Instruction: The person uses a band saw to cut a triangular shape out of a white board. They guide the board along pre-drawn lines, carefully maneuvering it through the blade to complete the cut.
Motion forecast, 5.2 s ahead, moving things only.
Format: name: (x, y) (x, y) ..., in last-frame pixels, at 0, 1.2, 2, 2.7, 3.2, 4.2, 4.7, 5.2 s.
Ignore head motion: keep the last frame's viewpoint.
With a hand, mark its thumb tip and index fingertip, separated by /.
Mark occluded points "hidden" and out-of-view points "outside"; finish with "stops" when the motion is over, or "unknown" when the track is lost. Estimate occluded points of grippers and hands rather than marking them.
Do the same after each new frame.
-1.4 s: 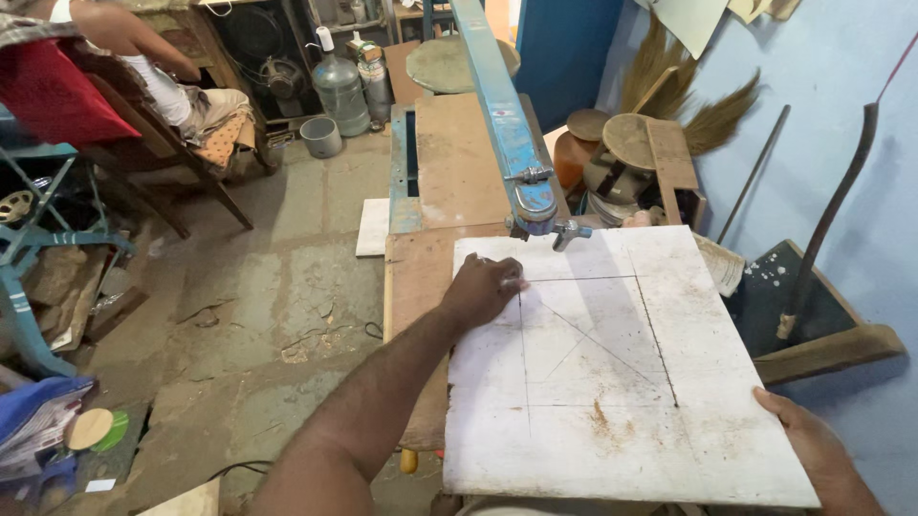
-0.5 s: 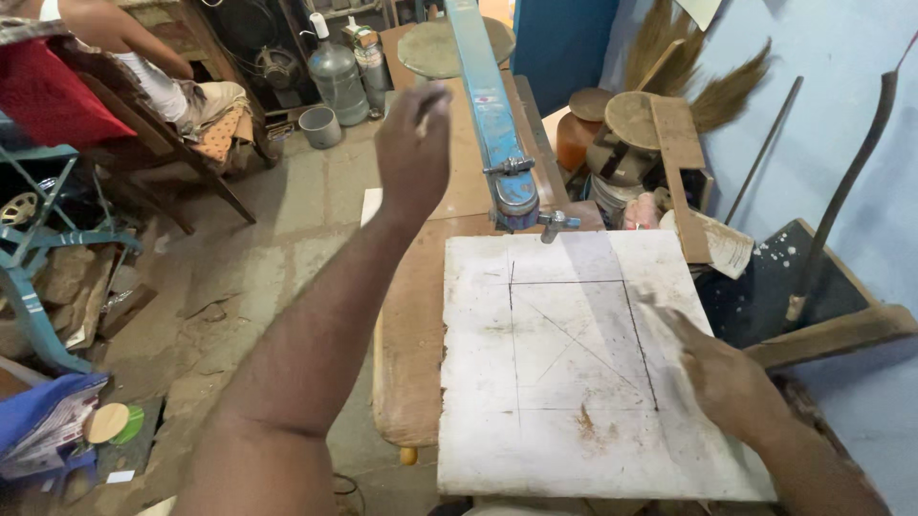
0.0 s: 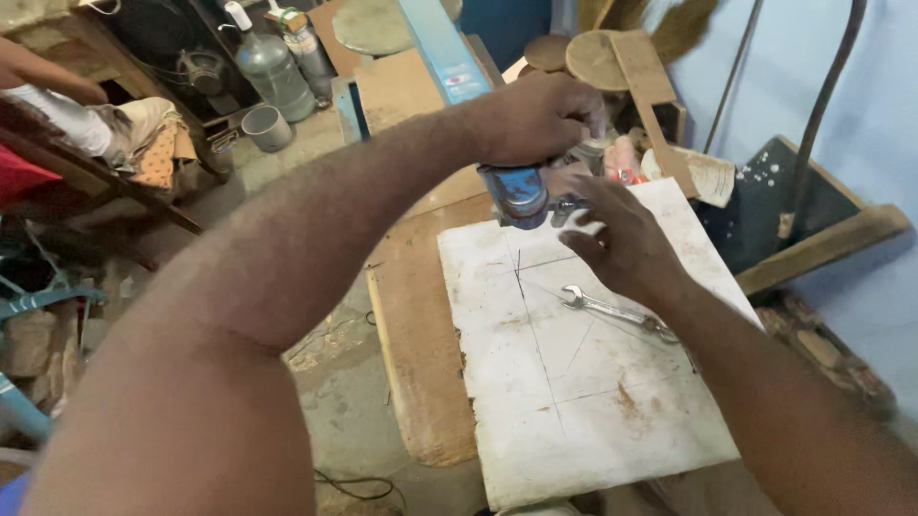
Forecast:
left hand: (577, 134)/(590, 132) (537, 206)/(583, 178) (537, 216)/(579, 183) (522, 230)/(574, 206) (525, 214)/(575, 183) (524, 212)/(578, 176) (515, 222)/(564, 192) (524, 197)/(556, 164)
right hand: (569, 239)/(578, 184) (496, 273)/(509, 237) (488, 279)/(492, 250) (499, 252)/(475, 255) (495, 273)/(494, 254) (504, 250)/(498, 224) (527, 244)/(526, 269) (530, 225)/(527, 260)

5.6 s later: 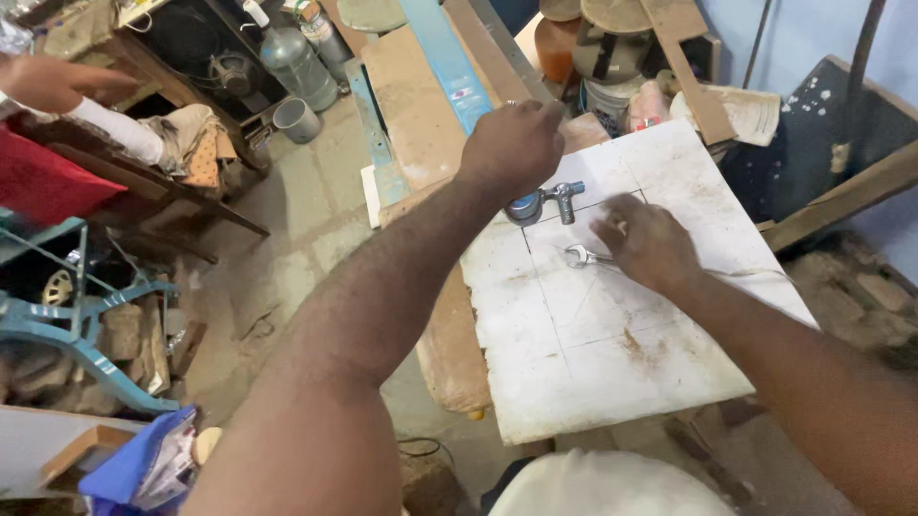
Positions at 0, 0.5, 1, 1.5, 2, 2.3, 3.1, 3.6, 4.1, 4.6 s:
steel open-ended wrench: (608, 261) (639, 261) (588, 129) (560, 113) (568, 172) hidden hidden hidden hidden hidden
left hand: (554, 138)/(551, 124) (560, 127)/(552, 118) (560, 121)/(554, 111) (553, 111)/(554, 101) (565, 113)/(559, 107) (560, 109)/(555, 111) (404, 198)/(387, 219) (395, 196)/(394, 205) (512, 212)/(492, 182) (509, 214)/(487, 184)
right hand: (596, 225)/(609, 210) (682, 261)/(690, 246) (632, 41)/(631, 53) (555, 62)/(555, 72) (545, 119)/(544, 119) outside (898, 422)/(914, 400) (845, 322)/(861, 315) (840, 316)/(846, 306) (845, 308)/(862, 299)

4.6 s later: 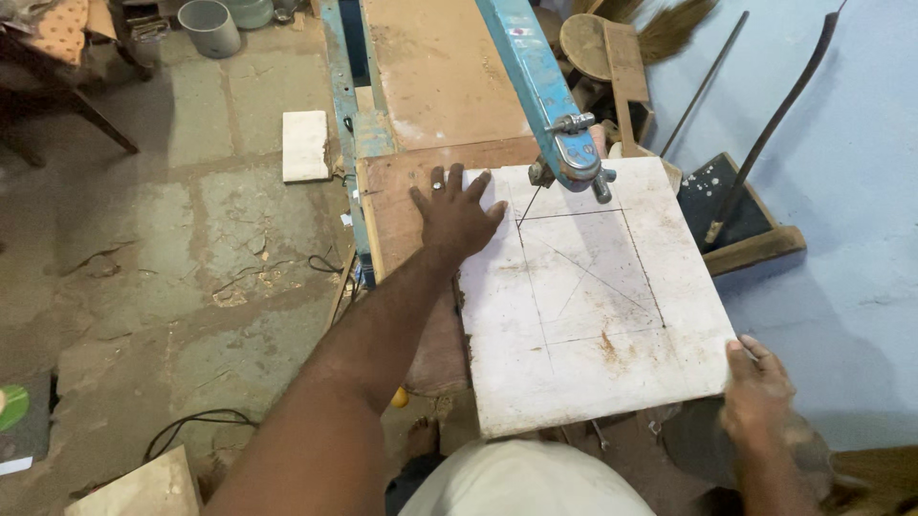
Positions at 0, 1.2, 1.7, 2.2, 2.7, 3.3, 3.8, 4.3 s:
right hand: (733, 346)/(740, 341) (664, 355)/(676, 342) (639, 362)/(644, 337) (636, 365)/(641, 337) (634, 365)/(642, 336) (624, 371)/(637, 339) (621, 376)/(629, 350) (620, 373)/(628, 351)

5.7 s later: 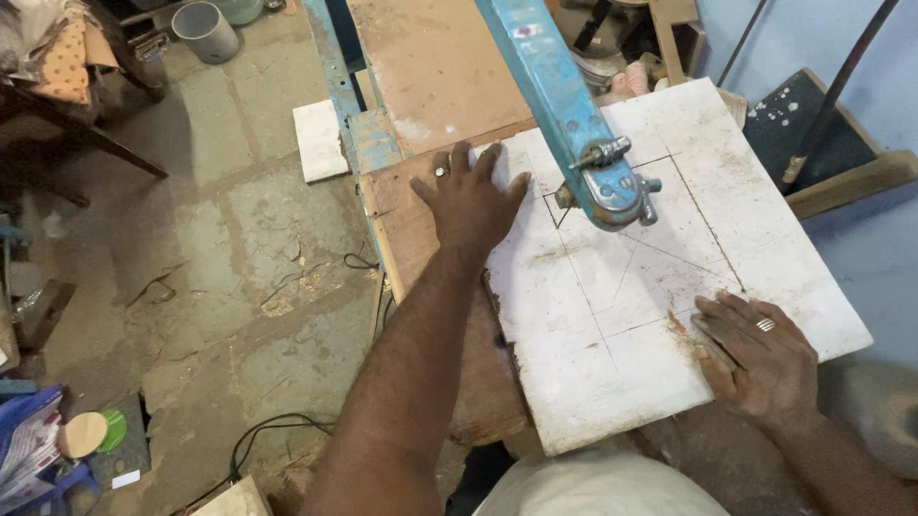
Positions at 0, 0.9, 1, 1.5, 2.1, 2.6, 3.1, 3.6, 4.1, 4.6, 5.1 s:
right hand: (704, 339)/(704, 317) (697, 339)/(698, 309) (697, 339)/(697, 309) (706, 338)/(705, 311) (712, 340)/(714, 314) (710, 341)/(713, 314) (711, 339)/(710, 313) (710, 338)/(711, 310) (707, 341)/(710, 311) (706, 340)/(709, 312) (672, 434)/(673, 313)

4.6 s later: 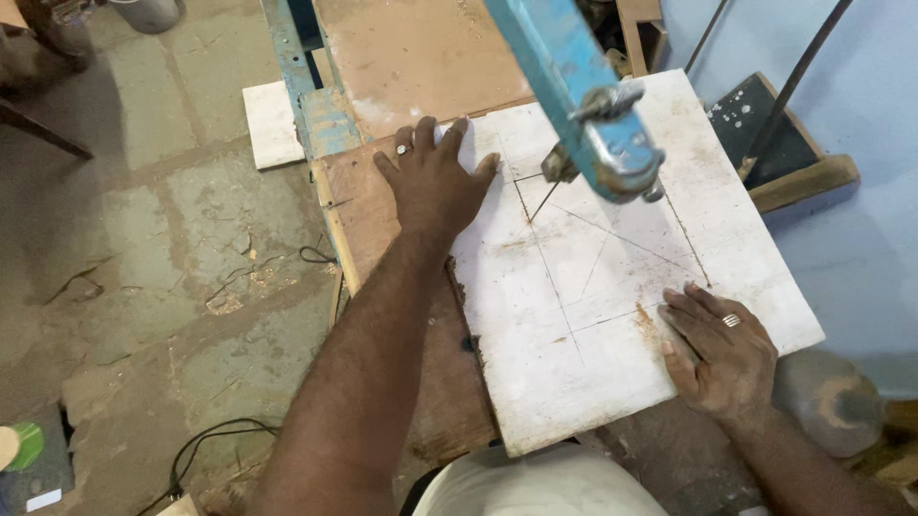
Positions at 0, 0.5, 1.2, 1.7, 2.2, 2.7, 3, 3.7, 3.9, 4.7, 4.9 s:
white board with drawn lines: (624, 258) (625, 260) (626, 260) (630, 265) (625, 264) (631, 270) (615, 258) (608, 243) (609, 241) (604, 236) (603, 234)
left hand: (493, 167)/(458, 123) (493, 164)/(454, 123) (493, 164)/(455, 127) (494, 162)/(457, 124) (495, 161)/(455, 123) (491, 165)/(455, 128) (507, 244)/(479, 196) (604, 423)/(540, 319) (601, 424)/(538, 316) (496, 251)/(449, 213) (496, 248)/(451, 209)
right hand: (668, 333)/(671, 305) (633, 426)/(637, 306) (619, 419)/(624, 309) (554, 206)/(554, 168) (553, 202)/(554, 160) (553, 209)/(558, 155) (552, 209)/(550, 170) (533, 183)/(530, 148) (536, 182)/(533, 144) (535, 174)/(535, 127) (532, 174)/(535, 125)

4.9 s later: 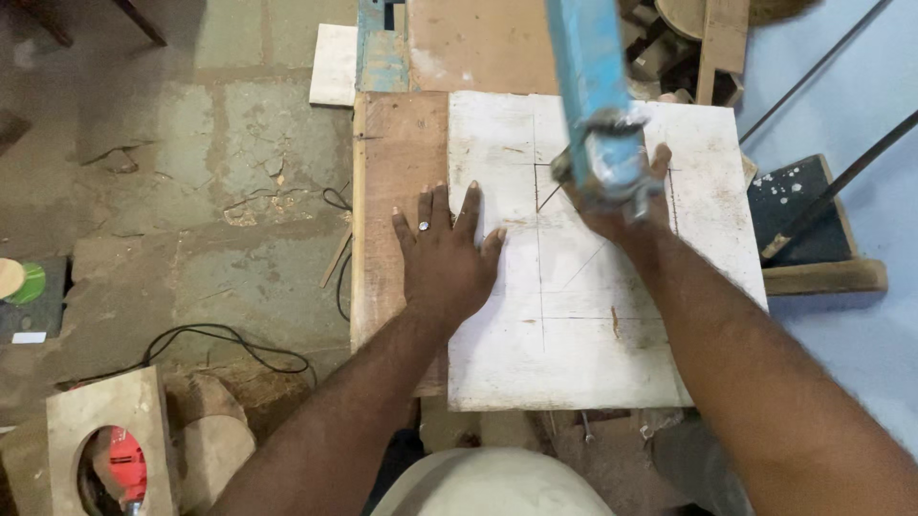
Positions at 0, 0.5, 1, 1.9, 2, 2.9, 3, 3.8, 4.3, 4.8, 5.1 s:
white board with drawn lines: (605, 252) (604, 248) (604, 243) (604, 238) stops
right hand: (557, 176)/(574, 131) (557, 173)/(577, 127) (557, 171)/(580, 123) (567, 163)/(590, 115) (566, 163)/(590, 115) (565, 161)/(590, 113) stops

